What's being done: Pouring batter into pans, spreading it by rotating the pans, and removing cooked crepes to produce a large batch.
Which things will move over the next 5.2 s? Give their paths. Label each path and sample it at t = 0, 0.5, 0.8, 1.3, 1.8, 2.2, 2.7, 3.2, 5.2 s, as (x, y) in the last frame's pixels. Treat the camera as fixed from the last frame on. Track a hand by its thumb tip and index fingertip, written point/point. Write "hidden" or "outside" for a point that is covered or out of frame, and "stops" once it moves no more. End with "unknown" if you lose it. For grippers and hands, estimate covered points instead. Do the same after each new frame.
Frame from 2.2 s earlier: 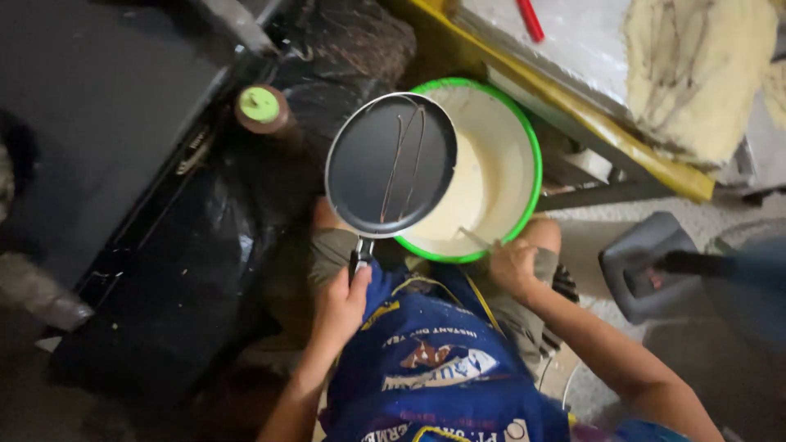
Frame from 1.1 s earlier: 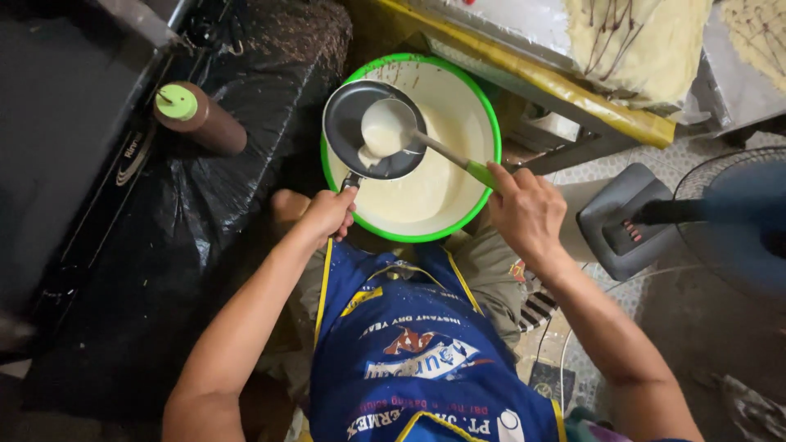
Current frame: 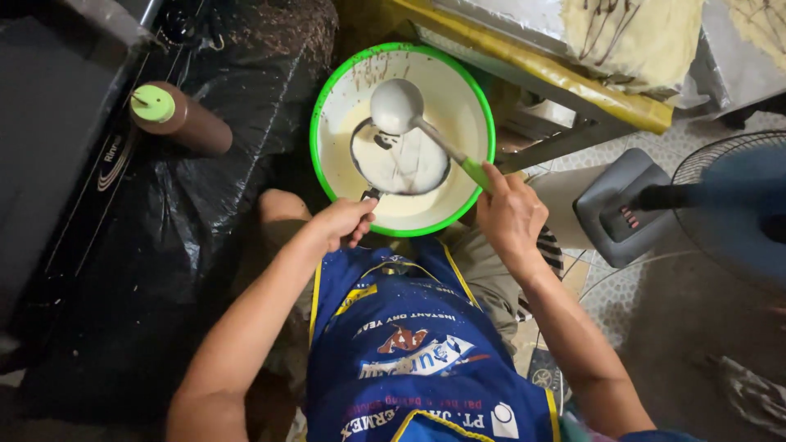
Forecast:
green frying pan with black handle: (400, 156) (408, 143) (422, 145) (422, 149) (412, 148) (410, 147) (362, 107) (411, 133) hidden
ladle with green handle: (438, 139) (469, 137) (475, 119) (457, 127) (468, 117) (460, 121) (450, 194) (441, 208) (470, 219)
left hand: (375, 201)/(371, 219) (374, 226)/(373, 242) (385, 229)/(385, 247) (385, 230)/(385, 248) (379, 231)/(378, 248) (377, 229)/(377, 247) (336, 217)/(332, 230) (336, 208)/(315, 221) outside
right hand: (484, 195)/(486, 167) (512, 200)/(516, 174) (518, 193)/(519, 165) (514, 189)/(507, 165) (522, 186)/(516, 166) (510, 191)/(511, 168) (479, 221)/(482, 211) (467, 234)/(458, 224) (579, 147)/(562, 124)

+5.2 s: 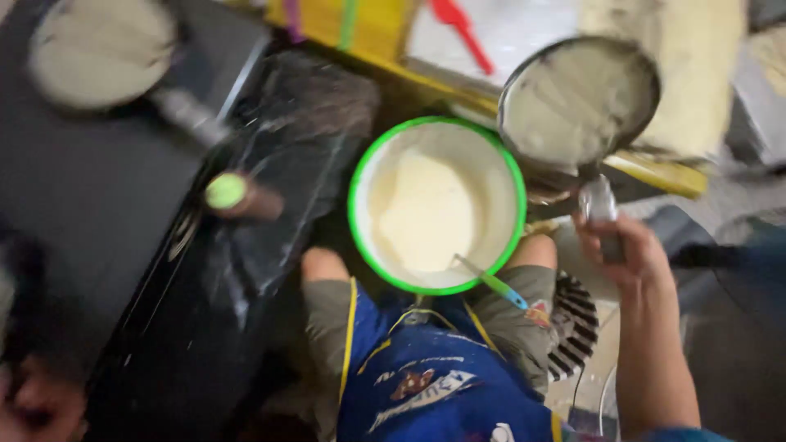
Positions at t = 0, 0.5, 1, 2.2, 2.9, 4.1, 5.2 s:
dark frying pan with foil-wrapped handle: (580, 102) (644, 53) (648, 43) (151, 311) (448, 246) (181, 255) (406, 206)
ladle with green handle: (484, 277) (484, 277) (484, 277) (484, 277) (484, 277) hidden (493, 240)
chocolate squeeze bottle with green cap: (243, 198) (243, 198) (243, 198) (243, 198) (481, 255) (303, 209) (244, 197)
crepe with chocolate stripes: (577, 104) (615, 109) (655, 114) stops
right hand: (598, 225)/(580, 200) (650, 159)/(683, 115) (695, 132)/(713, 76) (235, 231)/(241, 169) (492, 278)/(492, 237) (300, 234)/(298, 179) (559, 282)/(557, 258)

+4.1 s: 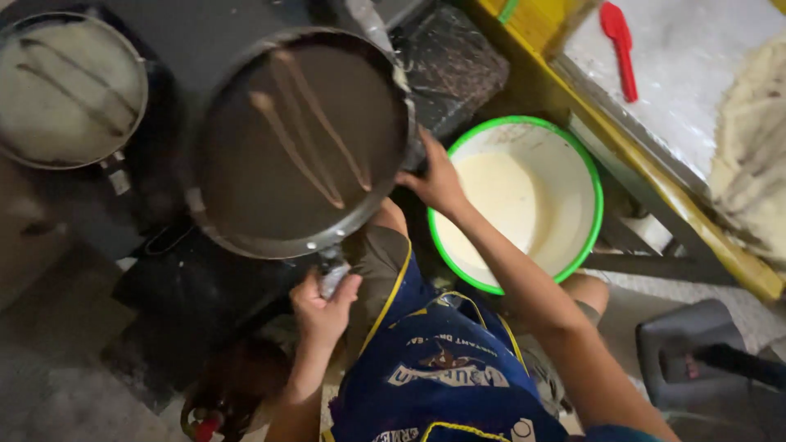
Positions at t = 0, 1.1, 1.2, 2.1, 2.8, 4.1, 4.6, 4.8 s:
dark frying pan with foil-wrapped handle: (301, 144) (489, 192) (495, 193) (521, 169) (539, 223) (532, 221) (501, 203) (507, 189)
ladle with green handle: hidden (564, 261) (557, 249) (571, 243) (606, 235) (531, 284) (544, 300) (544, 300)
chocolate squeeze bottle with green cap: (415, 153) (370, 120) stops
left hand: (356, 277)/(344, 272) (452, 246)/(435, 254) (458, 243)/(445, 256) (496, 252)/(492, 267) (492, 286)/(477, 294) (456, 255)/(447, 242) (478, 272)/(469, 281) (492, 259)/(483, 276)
right hand: (394, 176)/(418, 124) (619, 321)/(623, 300) (604, 312)/(609, 284) (614, 320)/(624, 291) (628, 313)/(644, 292) (552, 313)/(545, 297) (528, 174)/(525, 148) (397, 3)/(376, 31)

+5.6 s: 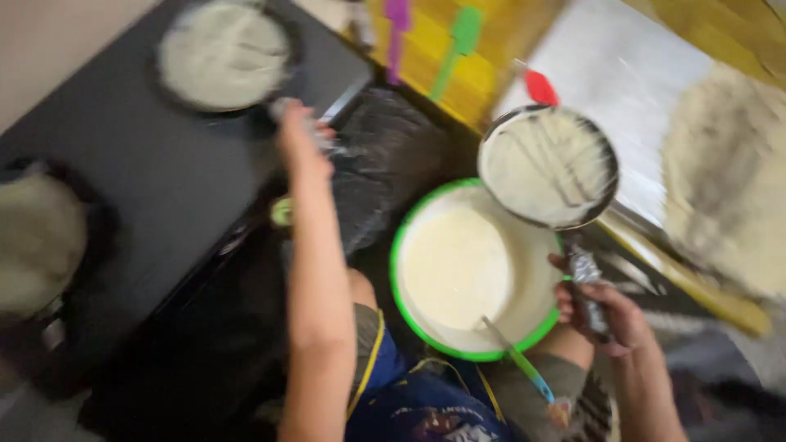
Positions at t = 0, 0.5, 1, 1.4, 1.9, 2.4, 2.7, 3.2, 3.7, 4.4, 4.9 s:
dark frying pan with foil-wrapped handle: (226, 55) (245, 76) stops
dark frying pan with foil-wrapped handle: (548, 167) outside (740, 188) (753, 185) (657, 144) (153, 300) (193, 317) (453, 328) (448, 315) (217, 308) (394, 271)
chocolate squeeze bottle with green cap: (284, 212) (284, 212) (284, 212) (284, 212) (284, 212) (284, 212) (321, 214) (499, 321) (517, 382) (307, 229) (296, 231)
red spatula: (540, 88) (540, 88) (540, 88) (540, 88) (540, 88) (540, 88) (540, 88) (540, 88) (540, 88) (540, 88) (545, 116)
crepe with chocolate stripes: (545, 167) (616, 182) (679, 196) (723, 206) stops
left hand: (297, 104)/(311, 112) (389, 213)/(431, 225) (409, 300)/(426, 307) (419, 319)/(434, 323) (499, 335)/(484, 294) (267, 410)/(267, 397) (261, 425)/(262, 441) (421, 402)/(411, 418) (417, 393)/(409, 410) (286, 438)/(285, 441) (382, 396)/(383, 379)
right hand: (585, 290)/(554, 262) (742, 301)/outside (758, 299)/(783, 261) (781, 300)/outside (594, 257)/(612, 271) (321, 274)/(348, 235) (303, 236)/(324, 196) (501, 345)/(520, 313) (505, 400)/(534, 372) (303, 246)/(322, 202) (561, 172)/(558, 156)

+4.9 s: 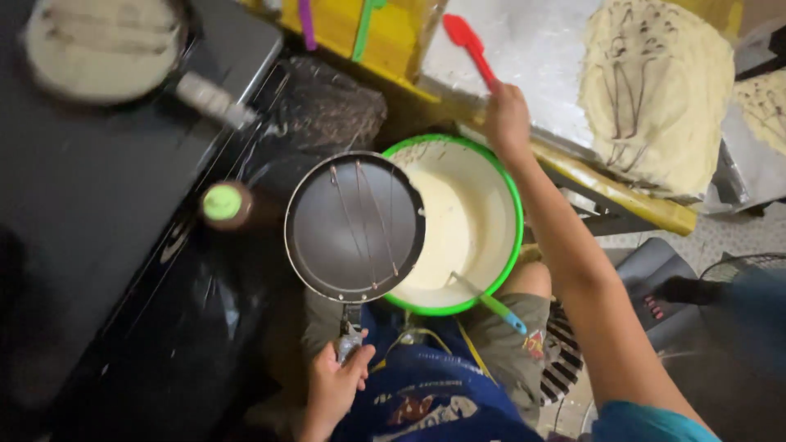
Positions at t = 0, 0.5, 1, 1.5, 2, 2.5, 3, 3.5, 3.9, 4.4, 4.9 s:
dark frying pan with foil-wrapped handle: (355, 226) (444, 190) (574, 325) (406, 218) (379, 248) (422, 243) (412, 244) (380, 229) (393, 235) (415, 222) (394, 198)
ladle with green handle: (486, 301) (486, 301) (486, 301) (486, 301) (486, 301) (486, 301) (486, 301) (486, 301) (484, 265) (504, 255) (484, 210)
red spatula: (472, 49) (551, 191) (637, 360) (523, 164) (467, 69) (467, 69) (467, 69) hidden hidden hidden hidden
left hand: (369, 347)/(367, 333) (427, 285)/(424, 314) (517, 388)/(497, 400) (399, 334)/(384, 356) (380, 342)/(374, 362) (414, 347)/(403, 361) (408, 342)/(398, 358) (381, 328)/(365, 338) (372, 315)/(356, 333) (382, 286)/(367, 301) (377, 261)/(377, 283)
right hand: (497, 101)/(491, 86) (557, 219)/(559, 210) (627, 372)/(628, 367) (541, 199)/(537, 176) (551, 151)/(574, 132) (492, 199)/(501, 180) (462, 235)/(469, 216) (484, 289)/(498, 272) (520, 280)/(519, 276) (575, 295)/(566, 272) (549, 265)/(543, 239)

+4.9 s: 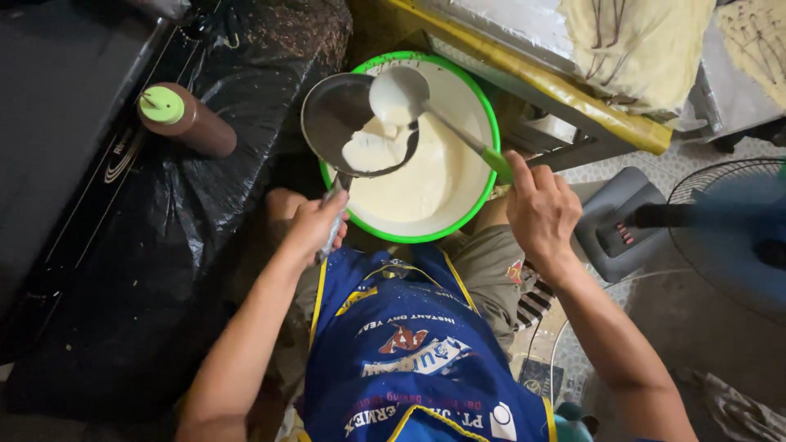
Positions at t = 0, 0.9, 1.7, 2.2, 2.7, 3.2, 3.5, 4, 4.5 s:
dark frying pan with foil-wrapped handle: (359, 124) (414, 163) (442, 161) (432, 160) (385, 148) (418, 151) (407, 148) (426, 170) (380, 164)
ladle with green handle: (452, 129) (457, 153) (469, 146) (473, 142) (483, 183) (468, 152) (493, 146) (451, 214) (460, 255)
left hand: (344, 192)/(346, 217) (390, 213)/(380, 237) (405, 251)/(396, 264) (400, 248)/(391, 262) (358, 241)/(344, 256) (388, 237)/(377, 254) (378, 235)/(369, 250) (356, 238)/(333, 243) (364, 230)/(362, 244)
right hand: (519, 185)/(512, 155) (509, 211)/(511, 180) (535, 211)/(528, 182) (529, 210)/(526, 183) (518, 229)/(516, 209) (509, 220)/(507, 192) (528, 223)/(533, 193) (480, 241)/(468, 233) (366, 244)/(354, 219)

